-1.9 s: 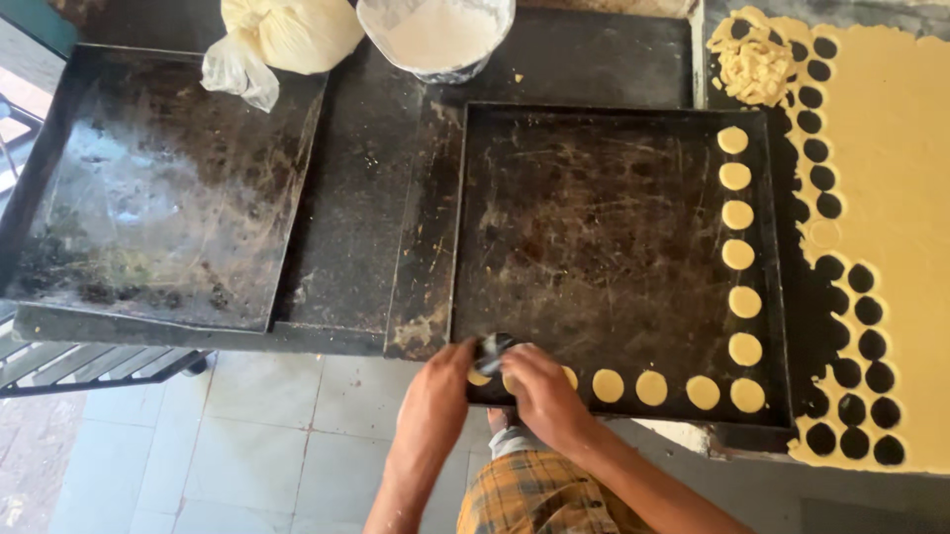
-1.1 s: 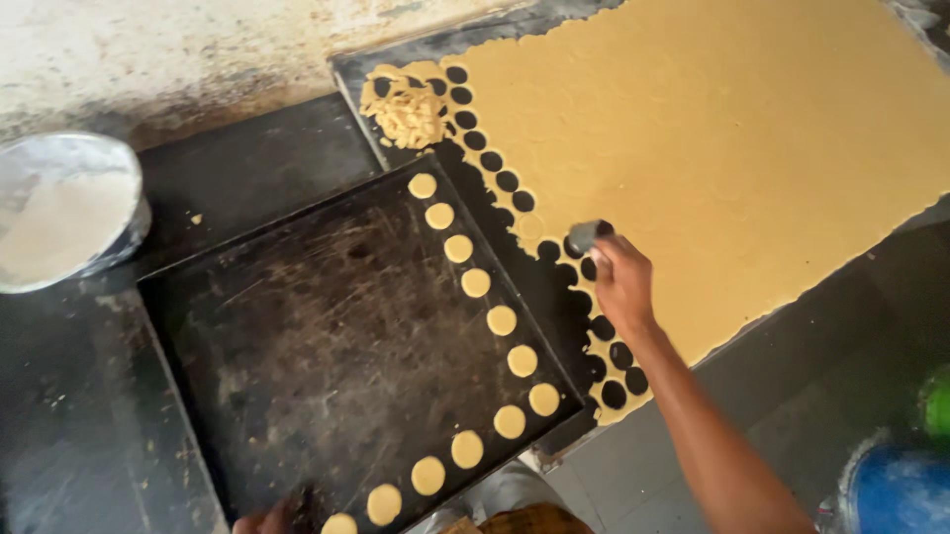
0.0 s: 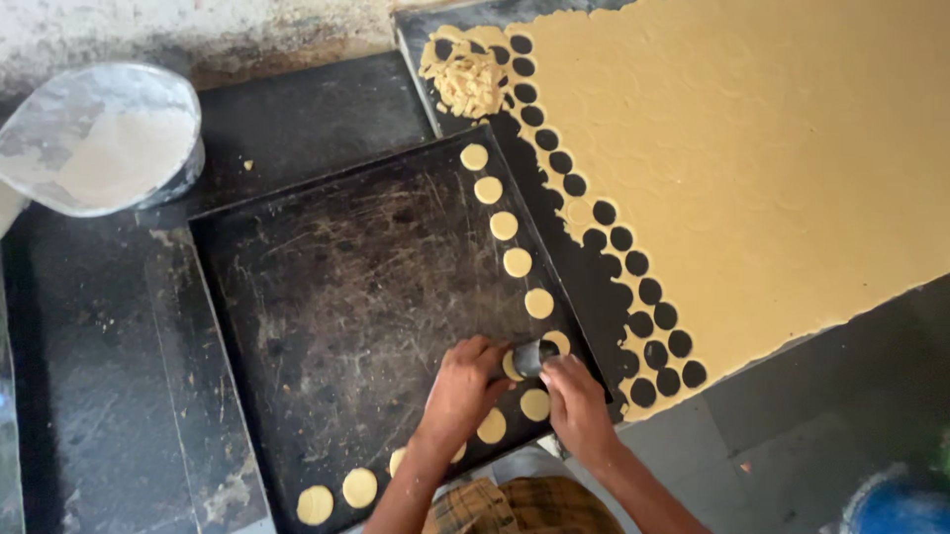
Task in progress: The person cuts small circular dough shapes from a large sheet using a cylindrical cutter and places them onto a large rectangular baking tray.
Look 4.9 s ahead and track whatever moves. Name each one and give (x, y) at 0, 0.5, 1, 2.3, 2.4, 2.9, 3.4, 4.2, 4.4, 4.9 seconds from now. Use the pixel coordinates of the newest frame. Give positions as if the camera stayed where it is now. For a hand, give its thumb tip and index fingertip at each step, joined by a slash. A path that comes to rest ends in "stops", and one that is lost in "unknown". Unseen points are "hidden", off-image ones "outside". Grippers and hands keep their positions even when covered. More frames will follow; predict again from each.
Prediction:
cylindrical metal dough cutter: (534, 357) (627, 201) (607, 186) (593, 159) (588, 164) (595, 200) (485, 354) (575, 134) (575, 136) (501, 267)
round dough disc: hidden hidden hidden hidden hidden (584, 201) (429, 397) stops
left hand: (513, 390)/(511, 347) (512, 392)/(510, 352) (512, 375)/(507, 351) (473, 400)/(459, 374) (470, 397)/(459, 371) (445, 365)/(443, 345) (433, 415)/(428, 373) (421, 435)/(414, 396) (422, 439)/(414, 400) (388, 429)/(382, 395)
right hand: (549, 378)/(544, 367) (636, 220)/(632, 213) (619, 197)/(607, 193) (603, 173)/(595, 167) (599, 183)/(589, 175) (618, 197)/(604, 196) (505, 370)/(498, 362) (591, 144)/(577, 135) (588, 149)/(570, 137) (522, 273)/(511, 275)

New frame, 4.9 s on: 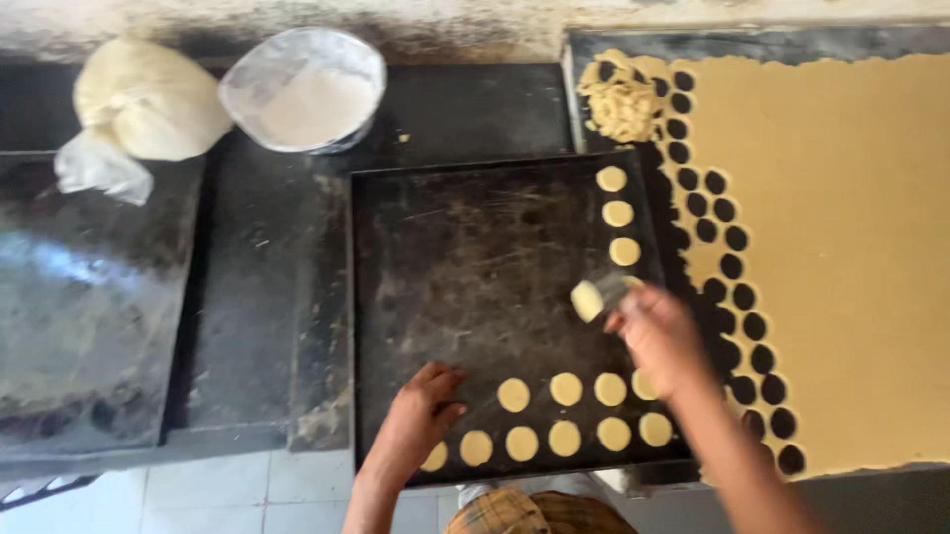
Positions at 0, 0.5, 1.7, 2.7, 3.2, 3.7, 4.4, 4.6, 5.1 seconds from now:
cylindrical metal dough cutter: (603, 294) (572, 348) (721, 159) (571, 322) (731, 131) (717, 134) (401, 384) (445, 355) (697, 231)
round dough disc: (588, 301) (477, 396) stops
round dough disc: hidden hidden (706, 158) (429, 402) hidden hidden hidden (430, 402) (430, 402)
round dough disc: hidden hidden hidden hidden hidden (700, 138) (393, 391) (388, 404) hidden
left hand: (461, 412)/(463, 379) (480, 421)/(475, 373) (462, 390)/(456, 382) (435, 423)/(426, 382) (417, 396)/(397, 378) unknown
right hand: (624, 305)/(611, 304) (588, 370)/(585, 359) (737, 146)/(723, 145) (591, 335)/(585, 329) (739, 147)/(729, 135) (728, 129)/(718, 126) (431, 397)/(418, 388) (471, 376)/(459, 363) (709, 251)/(703, 243)

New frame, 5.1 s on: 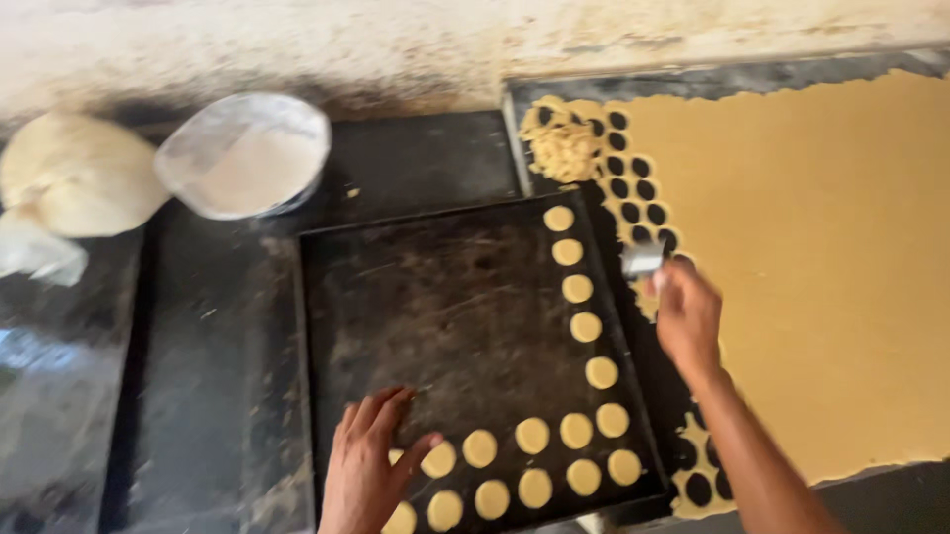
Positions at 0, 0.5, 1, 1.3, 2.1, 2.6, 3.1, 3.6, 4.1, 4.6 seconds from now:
cylindrical metal dough cutter: (643, 261) (643, 145) (654, 150) (597, 263) (691, 301) (667, 136) (645, 124) (571, 331) (601, 356) (695, 204)
round dough disc: hidden hidden (645, 147) (587, 265) (568, 377) stops
round dough disc: hidden hidden hidden hidden hidden hidden hidden (558, 327) (538, 386) (523, 392)
left hand: (436, 433)/(408, 392) (451, 397)/(444, 373) (458, 377)/(455, 360) (452, 401)/(451, 375) (559, 405)/(558, 362) (536, 416)/(529, 386) (542, 402)/(532, 380) (512, 399)/(510, 363) (528, 413)/(529, 365) (515, 423)/(506, 379)
right hand: (656, 279)/(650, 272) (655, 154)/(644, 148) (663, 137)/(661, 134) (626, 258)/(614, 252) (703, 317)/(694, 313) (674, 149)/(669, 140) (654, 118)/(650, 108) (592, 336)/(583, 338) (617, 373)/(609, 362) (702, 222)/(697, 216)

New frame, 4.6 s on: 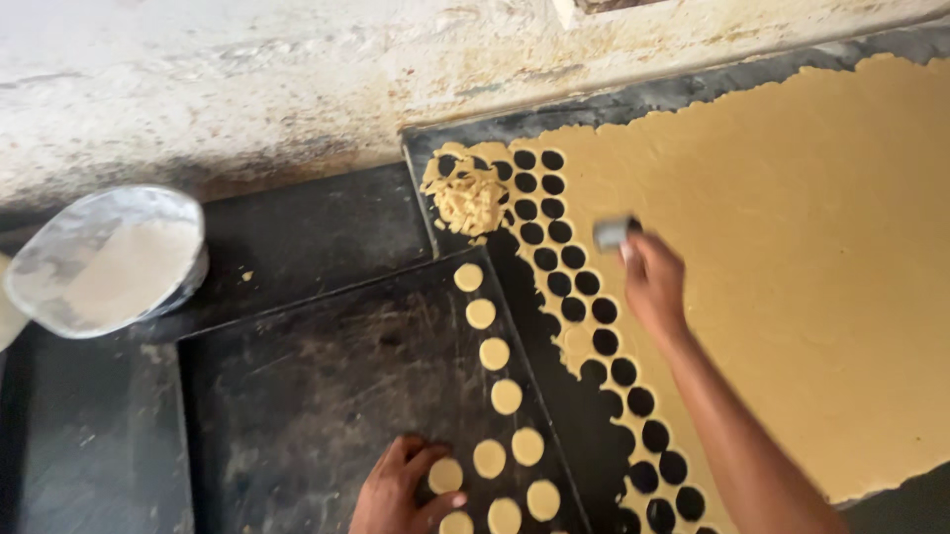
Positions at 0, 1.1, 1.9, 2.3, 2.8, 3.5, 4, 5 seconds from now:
cylindrical metal dough cutter: (616, 233) (536, 274) (636, 478) (746, 505) (753, 488) outside outside (689, 468)
round dough disc: hidden (516, 285) (400, 486) stops
round dough disc: hidden hidden hidden hidden (736, 510) (733, 500) (609, 507) (341, 524)
left hand: (455, 498)/(444, 448) (396, 493)/(394, 463) (400, 491)/(396, 451) (375, 463)/(371, 436) (378, 462)/(375, 441) (677, 507)/(685, 472) (705, 502)/(718, 476) (359, 522)/(352, 488)
right hand: (626, 252)/(621, 246) (555, 272)/(546, 277) (654, 512)/(648, 495) outside/(747, 522) (782, 515)/(770, 499) outside outside (723, 488)/(712, 484)

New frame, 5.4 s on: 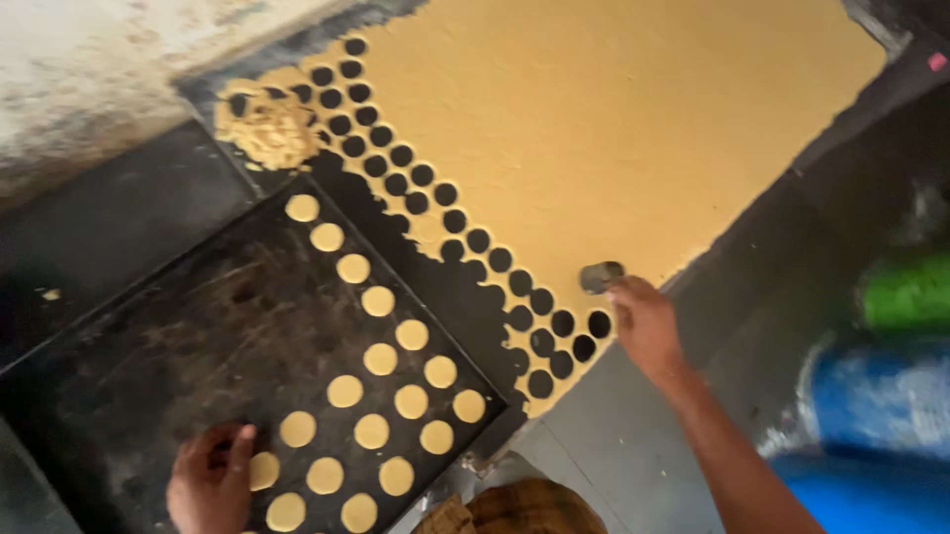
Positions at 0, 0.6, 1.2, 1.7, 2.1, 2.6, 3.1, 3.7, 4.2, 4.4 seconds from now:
cylindrical metal dough cutter: (601, 277) (589, 295) (304, 412) (424, 347) (594, 269) (591, 259) (225, 473) (481, 303) (543, 258) (561, 246)
round dough disc: hidden hidden (251, 453) (219, 501) (214, 507) stops
round dough disc: hidden hidden hidden hidden hidden (577, 261) (171, 520) outside outside outside
left hand: (250, 431)/(237, 429) (250, 438)/(239, 432) (216, 516)/(207, 481) (246, 512)/(222, 483) (236, 494)/(223, 457) (213, 515)/(191, 487) outside/(125, 530) outside/(164, 531) (185, 521)/(148, 510) (209, 483)/(170, 470)
right hand: (623, 301)/(615, 289) (612, 307)/(601, 297) (349, 409)/(332, 404) (445, 361)/(443, 347) (609, 289)/(598, 277) (604, 250)/(594, 251) (276, 461)/(260, 459) (494, 319)/(488, 312) (560, 276)/(545, 266) (574, 244)/(566, 243)

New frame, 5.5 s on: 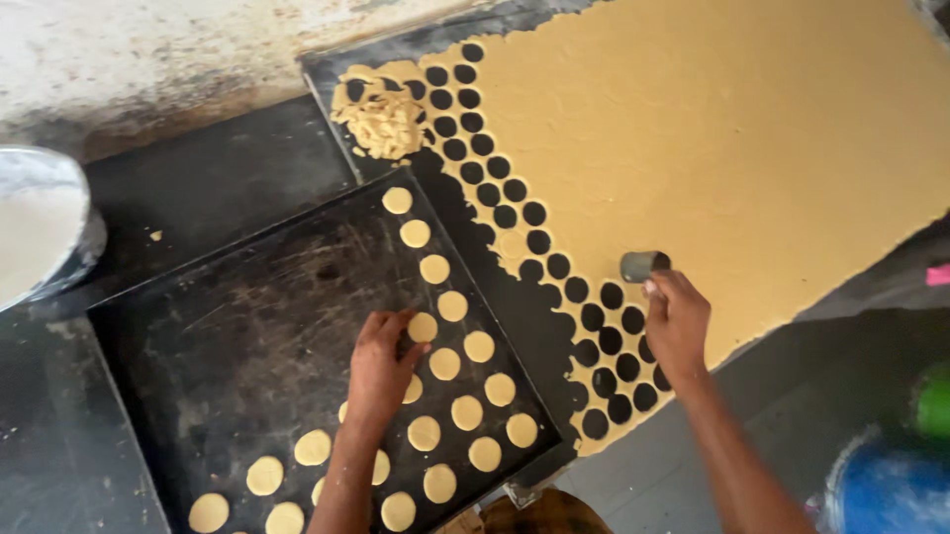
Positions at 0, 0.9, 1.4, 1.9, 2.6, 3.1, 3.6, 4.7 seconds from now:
cylindrical metal dough cutter: (643, 267) (521, 281) (540, 279) (584, 245) (364, 344) (570, 249) (566, 226) (370, 319)
round dough disc: hidden (498, 292) (381, 348) (387, 347) (384, 344) (384, 344) (384, 344) hidden
round dough disc: hidden hidden hidden hidden (348, 355) (346, 368) (337, 372) (350, 355)
left hand: (427, 346)/(413, 312) (382, 355)/(373, 327) (400, 367)/(384, 327) (393, 348)/(375, 334) (360, 376)/(343, 341) (361, 384)/(349, 346) (362, 381)/(342, 350) (311, 399)/(291, 367)
right hand: (650, 286)/(647, 277) (541, 295)/(532, 285) (553, 296)/(550, 286) (594, 265)/(580, 254) (390, 350)/(378, 346) (580, 265)/(577, 257) (576, 245)/(564, 235) (391, 334)/(388, 325)

